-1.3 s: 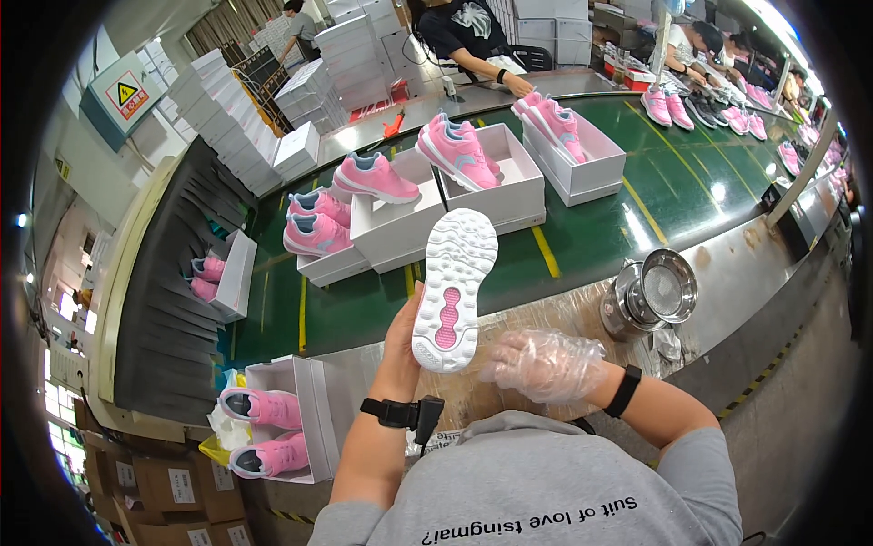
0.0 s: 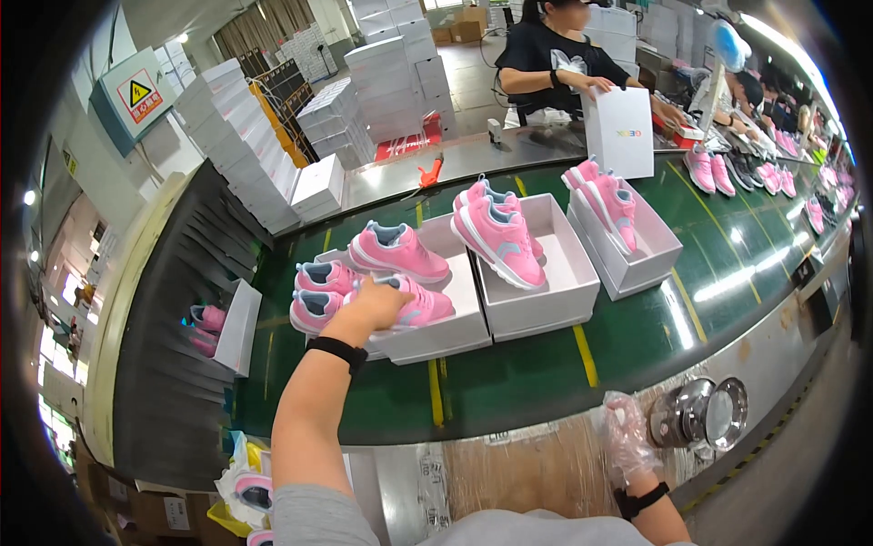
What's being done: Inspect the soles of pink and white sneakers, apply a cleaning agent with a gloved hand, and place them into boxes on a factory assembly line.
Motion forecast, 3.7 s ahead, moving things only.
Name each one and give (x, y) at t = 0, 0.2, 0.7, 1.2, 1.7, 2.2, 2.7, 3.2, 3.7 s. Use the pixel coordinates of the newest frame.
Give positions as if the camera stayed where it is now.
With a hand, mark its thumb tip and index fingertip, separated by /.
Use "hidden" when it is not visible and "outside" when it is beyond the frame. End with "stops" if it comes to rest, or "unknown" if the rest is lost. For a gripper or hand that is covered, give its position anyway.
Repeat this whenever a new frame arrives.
pink and white sneaker: (398, 254) (419, 252) (394, 228) (546, 434) (563, 495) (566, 497) (568, 490) (602, 470) (611, 398)
small white cleaning cloth: (614, 418) (610, 412) (615, 412) (647, 417) (625, 449) hidden hidden hidden hidden
left hand: (395, 310)/(411, 287) (410, 259)/(416, 259) (377, 235)/(372, 230) (506, 425)/(524, 428) (535, 482)/(542, 493) (543, 480)/(548, 489) (542, 480)/(549, 484) (572, 458)/(581, 463) (566, 387)/(586, 386)
right hand: (608, 416)/(610, 407) (608, 411)/(615, 396) (612, 418)/(618, 399) (650, 423)/(660, 400) (619, 454)/(614, 453) (603, 451)/(598, 444) (628, 442)/(624, 442) (656, 428)/(651, 421) (642, 496)/(637, 488)

